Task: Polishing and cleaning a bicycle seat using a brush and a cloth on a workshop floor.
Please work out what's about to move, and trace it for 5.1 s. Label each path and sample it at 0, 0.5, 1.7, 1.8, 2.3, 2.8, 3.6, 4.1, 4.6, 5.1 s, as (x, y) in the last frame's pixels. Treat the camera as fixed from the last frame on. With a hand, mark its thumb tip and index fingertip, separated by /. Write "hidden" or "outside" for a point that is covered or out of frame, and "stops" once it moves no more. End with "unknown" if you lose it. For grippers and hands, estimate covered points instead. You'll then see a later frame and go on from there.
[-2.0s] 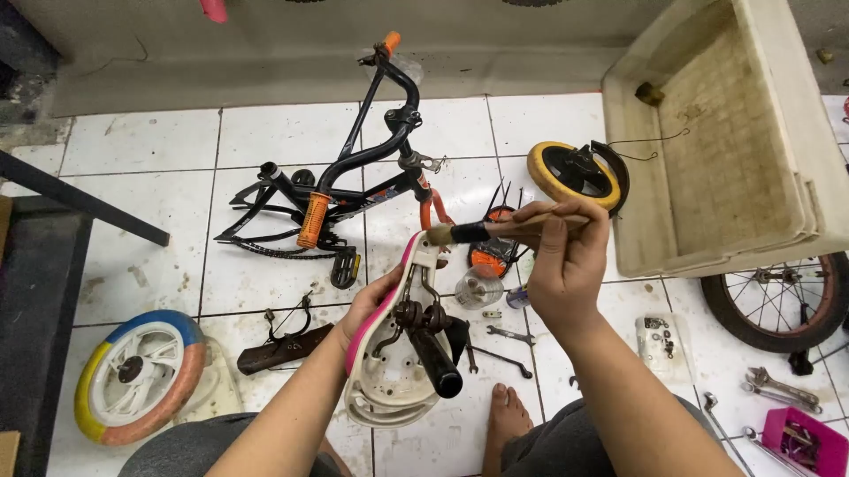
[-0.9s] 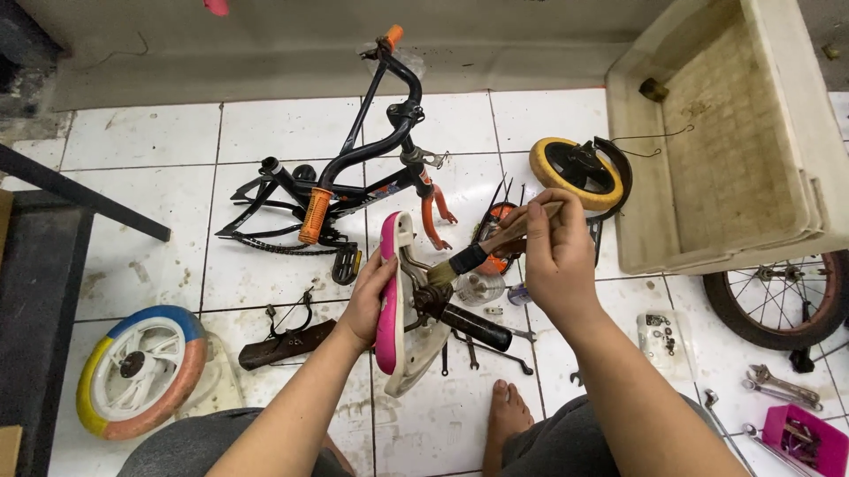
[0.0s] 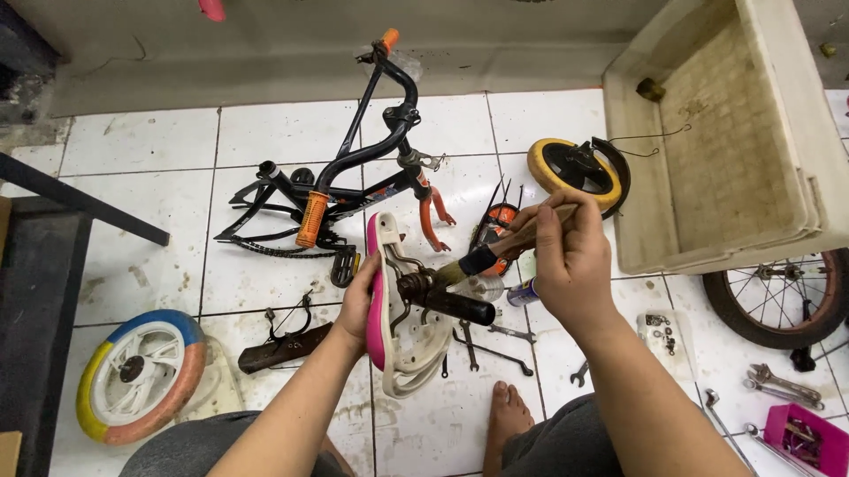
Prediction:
pink and white bicycle seat: (402, 311) (407, 330) (399, 305) stops
wooden-handled brush: (501, 246) (497, 246) (438, 319) (444, 318) (432, 323) (445, 319) (471, 288) (422, 296) (423, 290) (413, 317)
black cloth: hidden (463, 329) (440, 275) (443, 274) (440, 269) hidden hidden (437, 264) (434, 263) hidden
left hand: (376, 264)/(385, 248) (391, 257)/(427, 262) (358, 249)/(393, 241) (361, 245)/(398, 236) (355, 243)/(391, 238) (356, 243)/(387, 233) (355, 245)/(385, 233) (352, 246)/(384, 236) (351, 246)/(388, 242) (354, 246)/(394, 248)
right hand: (542, 211)/(540, 206) (559, 210)/(556, 203) (446, 325)/(444, 322) (473, 310)/(469, 305) (453, 335)/(459, 337) (463, 306)/(459, 302) (489, 284)/(491, 279) (435, 311)/(438, 311) (442, 316)/(439, 303) (427, 342)/(432, 337)

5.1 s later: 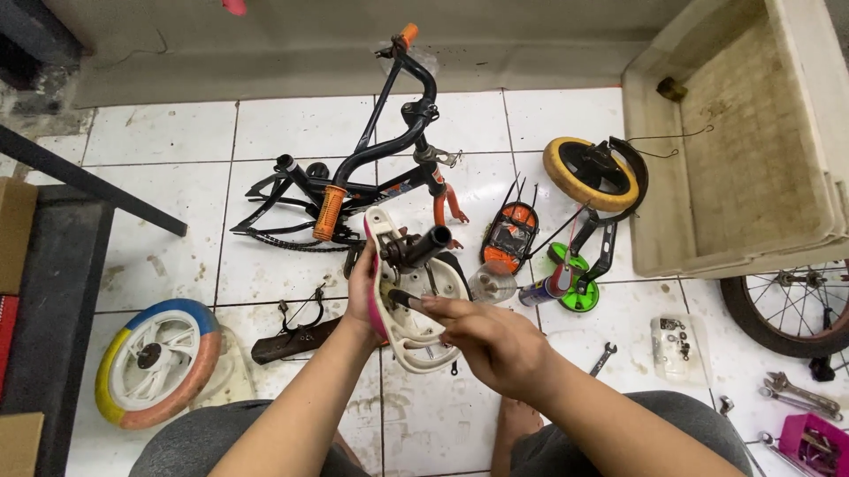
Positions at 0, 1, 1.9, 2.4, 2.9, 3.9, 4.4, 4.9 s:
pink and white bicycle seat: (411, 294) (410, 292) (411, 292) (409, 289) (405, 282) (409, 289) (423, 327) (421, 336)
wooden-handled brush: (431, 309) (486, 292) (495, 271) (508, 242) (506, 243) (496, 268) (501, 245) (518, 238)
black cloth: hidden hidden hidden hidden hidden hidden (480, 319) (481, 337)
left hand: (370, 240)/(409, 244) (367, 238)/(397, 227) (374, 240)/(397, 231) (369, 237)/(391, 233) (365, 239)/(379, 238) (369, 237)/(393, 235) (419, 260)/(437, 265) (429, 268)/(444, 278)
right hand: (444, 334)/(450, 329) (500, 282)/(501, 270) (511, 266)/(516, 257) (526, 246)/(525, 237) (509, 253)/(509, 243) (519, 247)/(521, 238) (541, 236)/(548, 228) (547, 236)/(557, 229)

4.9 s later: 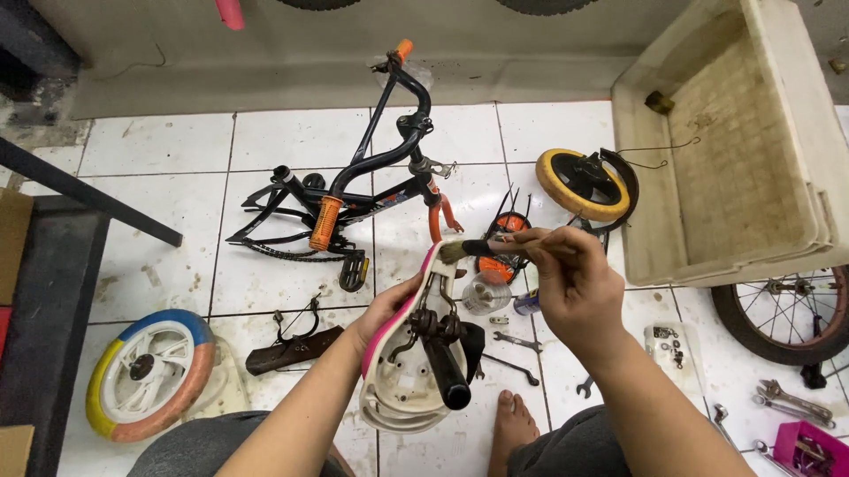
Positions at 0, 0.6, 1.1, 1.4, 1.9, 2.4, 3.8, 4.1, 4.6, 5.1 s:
pink and white bicycle seat: (414, 344) (414, 349) (406, 348) (413, 343) (418, 327) (414, 331) (392, 303) (389, 298) (392, 298) (400, 304)
wooden-handled brush: (507, 246) (495, 270) (487, 261) (491, 258) (482, 242) (499, 213) (449, 314) (447, 314) (484, 266) (458, 278)
black cloth: (474, 344) (473, 348) (466, 347) hidden hidden hidden (381, 339) hidden hidden hidden
left hand: (421, 276)/(436, 286) (421, 276)/(435, 290) (416, 281)/(434, 293) (416, 278)/(432, 290) (413, 269)/(428, 281) (423, 273)/(425, 260) (352, 253)/(369, 256) (344, 255)/(367, 253) (346, 252)/(374, 247) (356, 254)/(385, 253)
right hand: (535, 244)/(544, 237) (512, 268)/(522, 261) (507, 262)/(512, 257) (502, 252)/(507, 245) (505, 229)/(506, 223) (519, 207)/(523, 203) (469, 308)/(467, 302) (477, 296)/(478, 289) (502, 240)/(502, 230) (484, 258)/(484, 249)

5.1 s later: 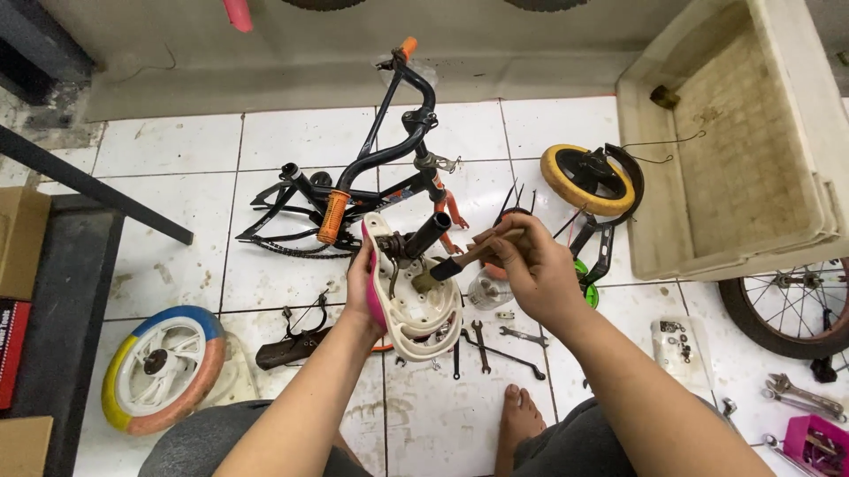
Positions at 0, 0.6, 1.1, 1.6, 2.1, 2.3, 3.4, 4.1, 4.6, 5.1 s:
pink and white bicycle seat: (411, 289) (410, 298) (411, 312) (415, 325) (413, 326) (413, 329) (418, 315) (418, 306) (430, 298) (430, 290)
wooden-handled brush: (470, 257) (508, 212) (506, 227) (497, 242) (488, 238) (507, 219) (528, 216) (505, 247) hidden hidden
black cloth: hidden (461, 289) (467, 315) (473, 327) (472, 329) (471, 329) hidden hidden hidden hidden
left hand: (369, 240)/(396, 240) (374, 236)/(404, 237) (396, 242)/(426, 248) (421, 252)/(438, 260) (419, 256)/(436, 263) (421, 256)/(438, 264) (407, 256)/(425, 266) (389, 250)/(409, 253) (394, 244)/(421, 244) (389, 241)/(404, 228)
right hand: (495, 236)/(495, 228) (555, 197)/(558, 190) (555, 198)/(557, 194) (544, 203)/(546, 197) (524, 214)/(525, 205) (543, 202)/(547, 193) (542, 204)/(547, 198) (493, 249)/(502, 237) (453, 251)/(450, 259) (451, 259)/(442, 261)

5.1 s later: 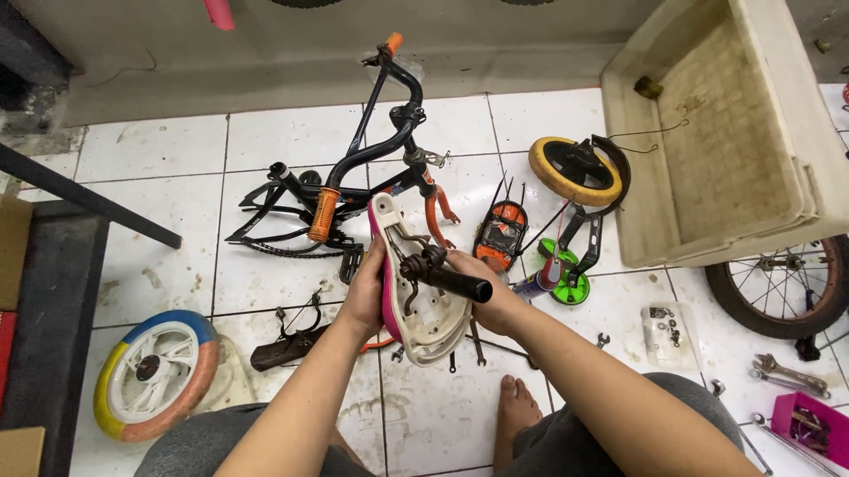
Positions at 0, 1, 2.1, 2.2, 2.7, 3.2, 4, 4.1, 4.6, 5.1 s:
pink and white bicycle seat: (421, 285) (433, 263) (466, 237) (467, 237) (467, 230) (470, 229) (469, 228) (482, 227) (478, 227) (474, 229)
black cloth: hidden (386, 244) (421, 262) (422, 262) (434, 276) (451, 273) (443, 302) (426, 277) (450, 276) (441, 289)
left hand: (378, 238)/(393, 225) (399, 241)/(383, 200) (449, 277)/(446, 265) (447, 280)/(450, 264) (453, 280)/(440, 256) (443, 284)/(457, 256) (432, 273)/(451, 270) (408, 255)/(424, 244) (452, 290)/(447, 266) (430, 269)/(440, 293)
right hand: (441, 254)/(432, 256) (461, 241)/(437, 253) (486, 217)/(446, 222) (488, 215)/(448, 220) (476, 227)/(446, 222) (485, 221)/(449, 221) (498, 216)/(460, 211) (516, 206)/(471, 202) (499, 218)/(465, 212) (493, 218)/(461, 214)

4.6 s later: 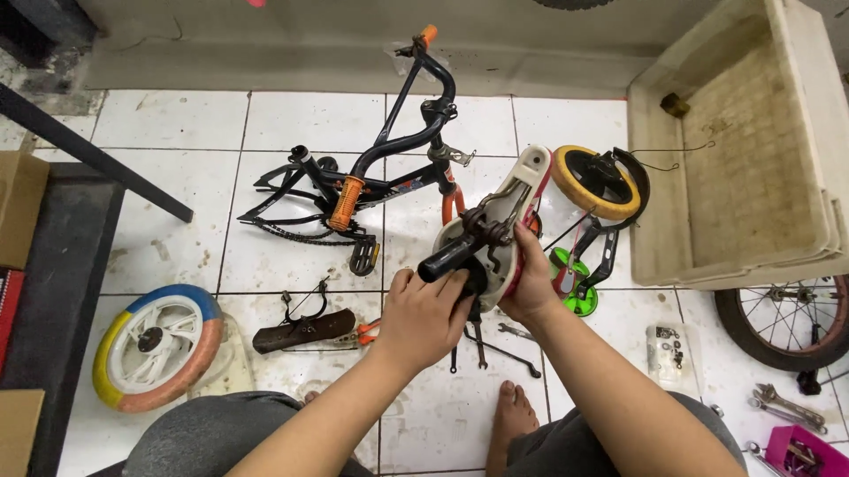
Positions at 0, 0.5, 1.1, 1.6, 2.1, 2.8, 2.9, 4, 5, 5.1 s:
pink and white bicycle seat: (500, 232) (496, 233) (502, 226) (483, 237) (480, 239) (490, 234) (491, 231) (500, 241) (467, 270) (462, 277)
black cloth: (471, 280) (461, 292) (461, 287) (461, 291) (459, 296) (445, 289) (450, 284) (418, 246) (389, 253) (384, 251)
left hand: (472, 295)/(468, 270) (451, 271)/(458, 296) (471, 315)/(466, 270) (437, 292)/(460, 279) (432, 295)/(463, 281) (433, 294)/(441, 252) (442, 296)/(446, 253) (378, 235)/(409, 212) (409, 248)/(390, 238) (407, 239)/(391, 230)
right hand: (524, 224)/(488, 215) (518, 225)/(483, 217) (521, 222)/(485, 212) (496, 238)/(482, 219) (495, 234)/(481, 218) (506, 227)/(489, 214) (506, 227)/(488, 212) (519, 217)/(489, 213) (433, 284)/(445, 256) (419, 292)/(434, 256)

